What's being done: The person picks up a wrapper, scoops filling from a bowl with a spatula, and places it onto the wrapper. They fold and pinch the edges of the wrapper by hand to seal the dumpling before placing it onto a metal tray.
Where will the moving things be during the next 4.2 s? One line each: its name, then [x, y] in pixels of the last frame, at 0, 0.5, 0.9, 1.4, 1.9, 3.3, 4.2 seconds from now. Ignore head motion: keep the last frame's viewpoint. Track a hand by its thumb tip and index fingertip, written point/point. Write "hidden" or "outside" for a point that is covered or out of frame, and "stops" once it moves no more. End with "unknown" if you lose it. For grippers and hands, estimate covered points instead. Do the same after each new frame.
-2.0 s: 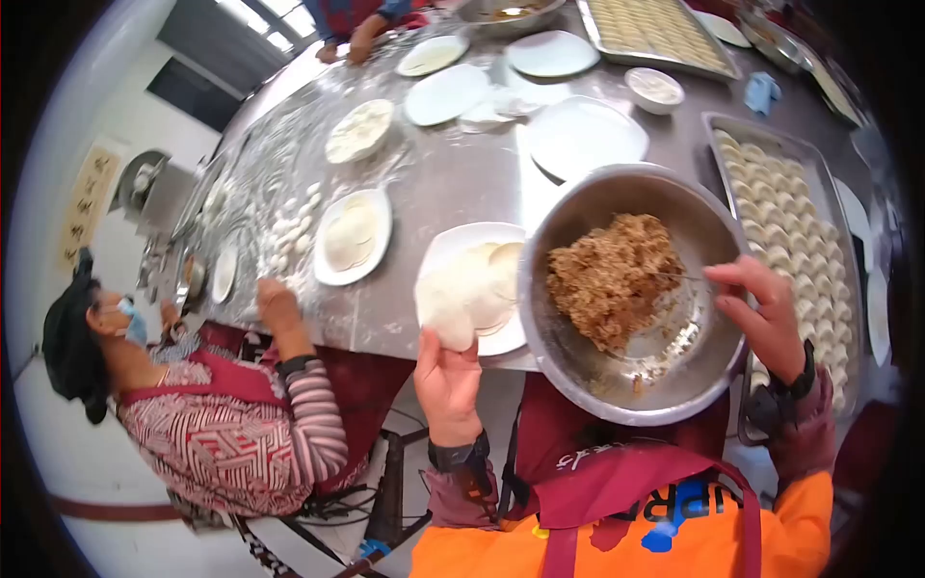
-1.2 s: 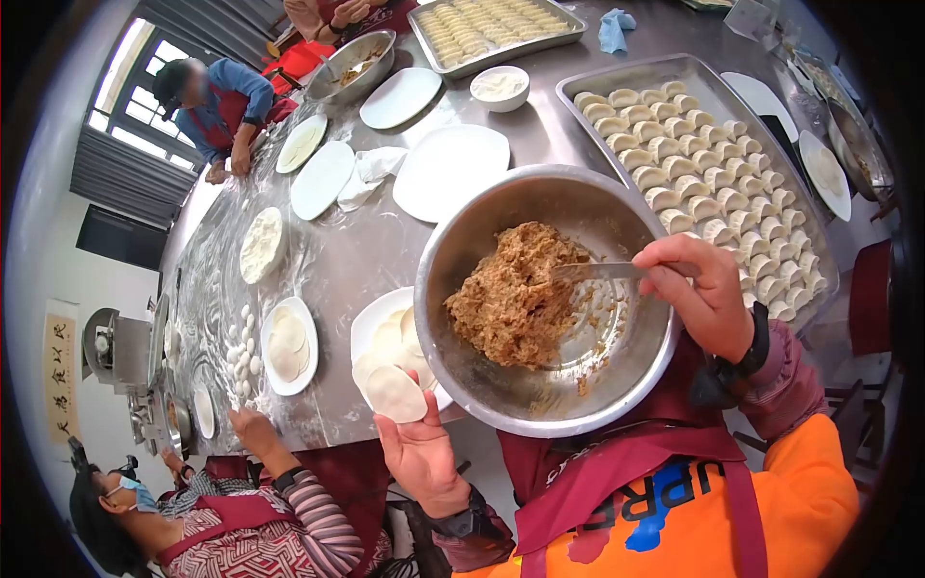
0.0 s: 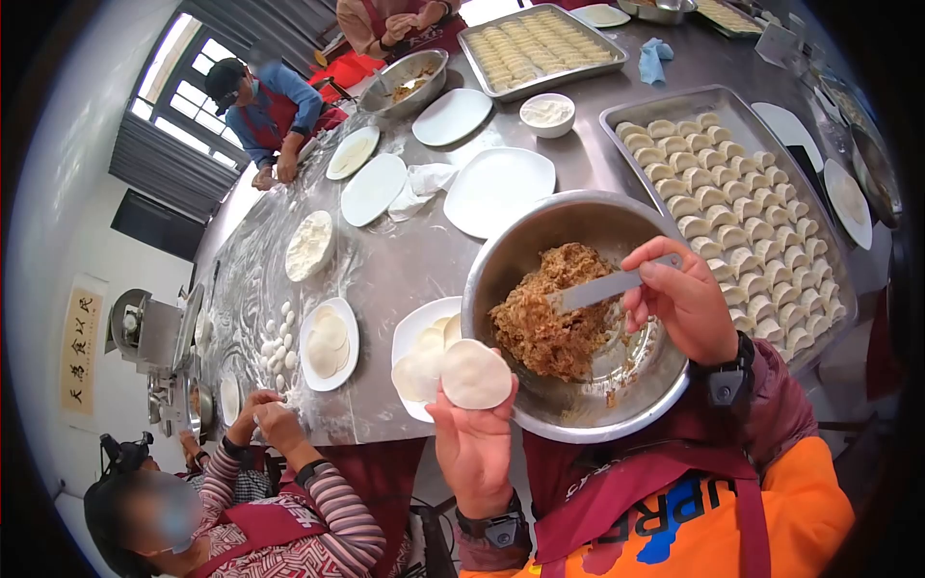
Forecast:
round white dumpling wrapper: [476, 376] [522, 352] [491, 357] [494, 359] [459, 362] [629, 437] [639, 461]
flat metal spatula: [610, 286] [570, 378] [573, 361] [596, 322] [624, 301] [645, 289] [645, 289]
left hand: [422, 407]/[452, 354] [437, 395]/[511, 326] [419, 390]/[470, 334] [423, 395]/[471, 338] [397, 398]/[440, 347] [598, 453]/[617, 392] [645, 483]/[631, 431]
right hand: [648, 265]/[628, 264] [619, 417]/[599, 409] [643, 383]/[624, 372] [652, 300]/[631, 299] [686, 283]/[664, 277] [658, 451]/[669, 447] [672, 456]/[679, 439]

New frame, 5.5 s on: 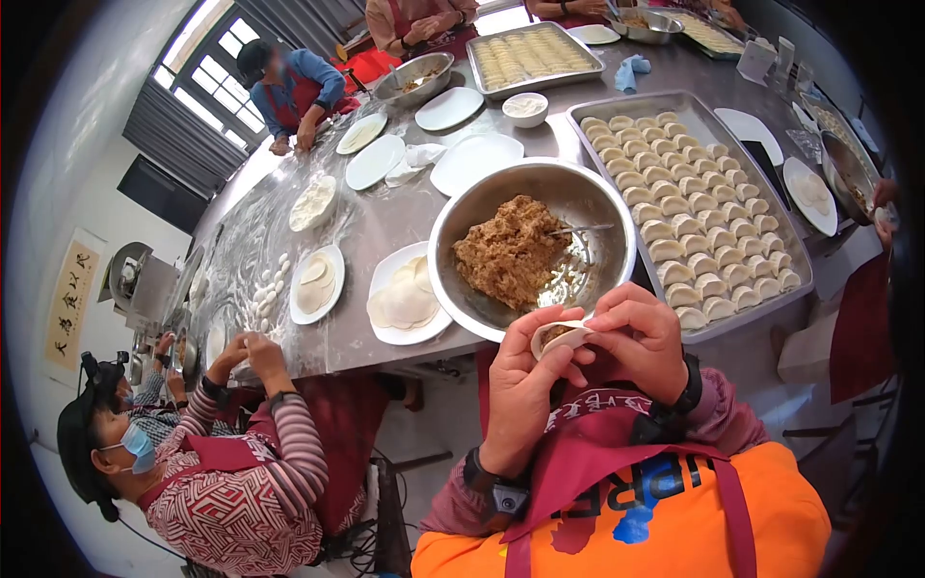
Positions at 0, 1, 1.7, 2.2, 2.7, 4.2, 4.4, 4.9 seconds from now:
round white dumpling wrapper: [559, 338] [563, 349] [553, 350] [557, 358] [552, 348] [557, 351] [564, 350] [558, 355]
left hand: [566, 345]/[562, 308] [574, 362]/[573, 323] [550, 360]/[550, 319] [563, 363]/[542, 305] [548, 355]/[545, 316] [558, 356]/[553, 315] stops
right hand: [592, 338]/[594, 326] [582, 350]/[589, 340] [571, 359]/[579, 346] [573, 354]/[578, 345] [561, 347]/[570, 341] [564, 347]/[572, 339] [566, 346]/[572, 327] [564, 354]/[568, 349]

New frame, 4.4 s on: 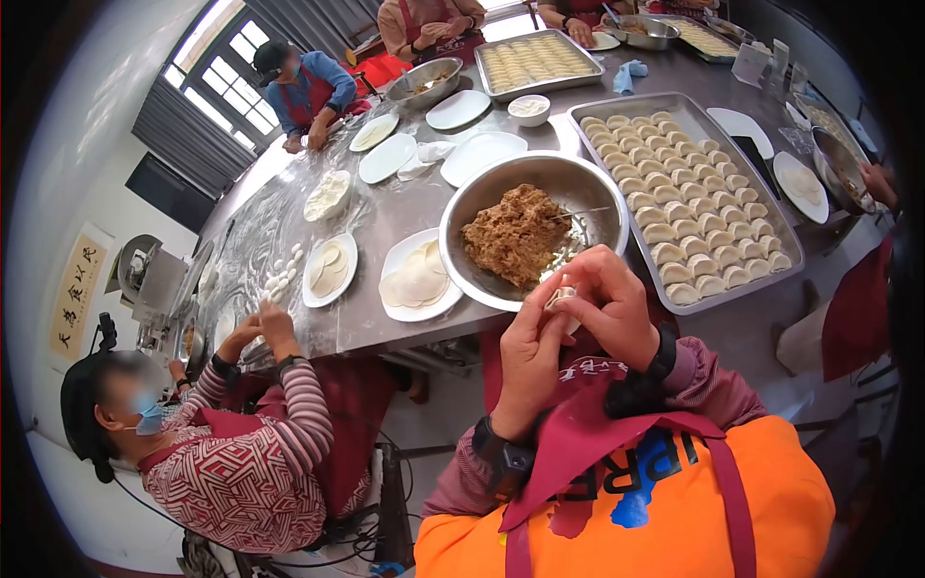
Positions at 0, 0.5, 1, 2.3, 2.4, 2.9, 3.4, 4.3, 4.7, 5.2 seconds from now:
round white dumpling wrapper: [564, 305] [558, 310] [575, 311] [575, 302] [580, 299] [586, 299] [589, 304] [572, 331] [580, 322] [591, 310]
left hand: [563, 312]/[556, 272] [560, 318]/[553, 278] [572, 319]/[545, 269] [559, 304]/[571, 271] [541, 299]/[568, 271] [524, 294]/[573, 279] [534, 292]/[581, 281] [547, 283]/[594, 287] [553, 281]/[600, 285] [546, 275]/[595, 276]
right hand: [565, 299]/[569, 281] [563, 308]/[566, 302] [568, 328]/[550, 307] [579, 302]/[569, 286] [579, 295]/[566, 278] [595, 292]/[583, 267] [592, 292]/[581, 281] [584, 333]/[581, 329] [584, 342]/[586, 339] [597, 306]/[592, 304]

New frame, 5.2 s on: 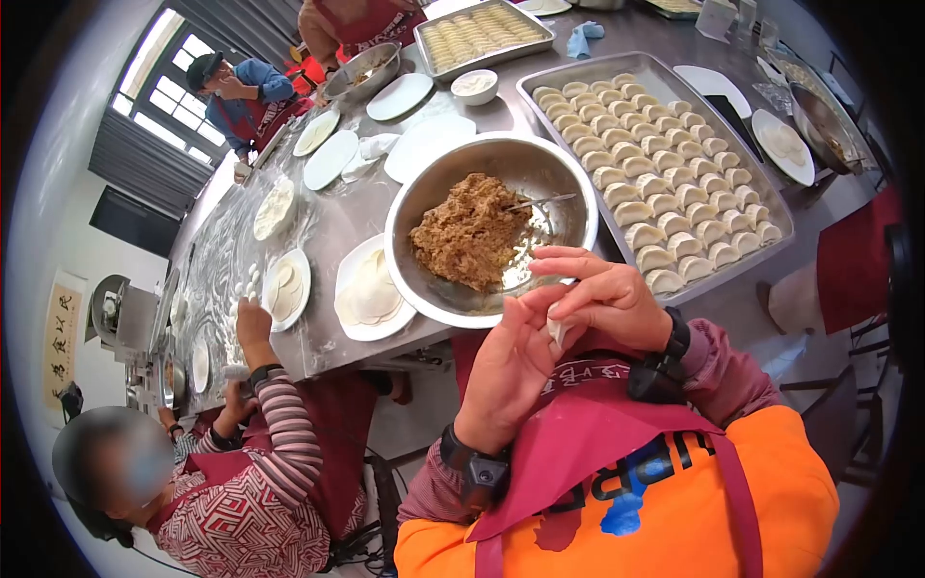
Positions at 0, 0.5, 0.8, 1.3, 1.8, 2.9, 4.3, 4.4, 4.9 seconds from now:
round white dumpling wrapper: [558, 328] [570, 310] [584, 300] [676, 125] [671, 96] [665, 96] hidden hidden hidden
round white dumpling wrapper: hidden hidden hidden hidden hidden hidden [388, 265] [381, 268] [371, 295]
left hand: [500, 295]/[560, 285] [506, 281]/[567, 265] [508, 271]/[569, 255] [428, 240]/[465, 212] [333, 266]/[356, 238] [329, 263]/[344, 252] [381, 257]/[376, 257] [366, 250]/[366, 250] [354, 303]/[358, 285]
right hand: [565, 322]/[559, 321] [579, 298]/[563, 292] [588, 303]/[569, 259] [680, 126]/[671, 119] [668, 88]/[666, 85] [667, 95]/[660, 95] [618, 213]/[600, 184] [592, 209]/[574, 170] [548, 202]/[539, 193]

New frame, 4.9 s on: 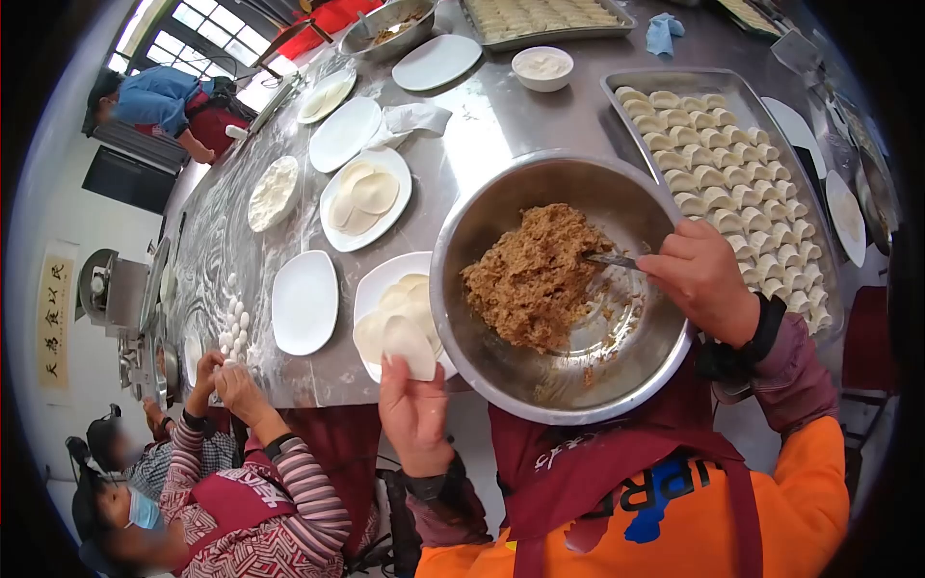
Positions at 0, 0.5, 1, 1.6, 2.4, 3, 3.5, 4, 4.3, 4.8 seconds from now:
flat metal spatula: [624, 262] [643, 223] [628, 250] [645, 257] [596, 308] [584, 352] [607, 326] [638, 305] [612, 302] [617, 310]
round white dumpling wrapper: [409, 348] [425, 351] [429, 346] [440, 349] [515, 317] [517, 333] [527, 335] [535, 336] [539, 337] [527, 339]
left hand: [388, 361]/[391, 332] [409, 358]/[410, 325] [401, 366]/[406, 328] [395, 377]/[415, 329] [438, 355]/[495, 287] [431, 365]/[497, 295] [437, 364]/[505, 297] unknown
right hand: [657, 279]/[654, 270] [682, 240]/[673, 228] [660, 249]/[642, 241] [676, 248]/[657, 248] [681, 307]/[645, 293] [635, 402]/[614, 392] [678, 308]/[654, 301] [707, 279]/[685, 276] [674, 274]/[651, 273] [681, 288]/[658, 286]

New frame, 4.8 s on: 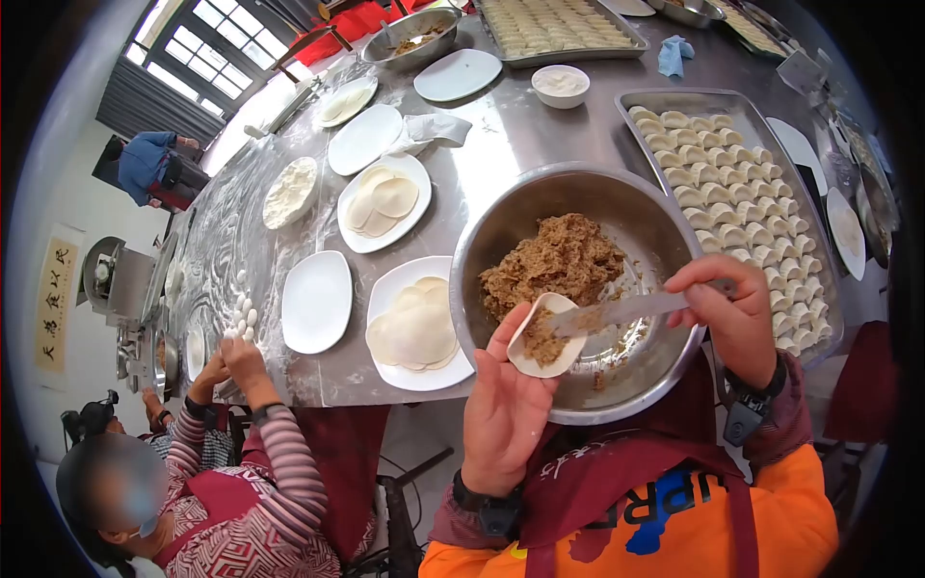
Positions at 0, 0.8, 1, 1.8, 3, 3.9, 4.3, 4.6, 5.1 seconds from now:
flat metal spatula: [633, 308] [615, 334] [633, 312] [664, 238] [672, 241] stops
round white dumpling wrapper: [548, 335] [537, 332] [540, 334] [554, 354] [602, 381] [604, 374] [608, 379] [600, 383] [607, 389]
left hand: [466, 347]/[520, 303] [457, 351]/[513, 303] [458, 353]/[515, 307] [478, 367]/[526, 320] [600, 387]/[591, 342] [613, 394]/[594, 342] [611, 397]/[595, 347] [602, 397]/[601, 357] [612, 397]/[615, 362]
right hand: [691, 288]/[670, 286] [679, 331]/[658, 324] [699, 298]/[679, 291] [675, 241]/[673, 220] [623, 368]/[630, 353] [635, 383]/[647, 371] [637, 383]/[647, 365] [640, 379]/[648, 370] [639, 389]/[650, 381]

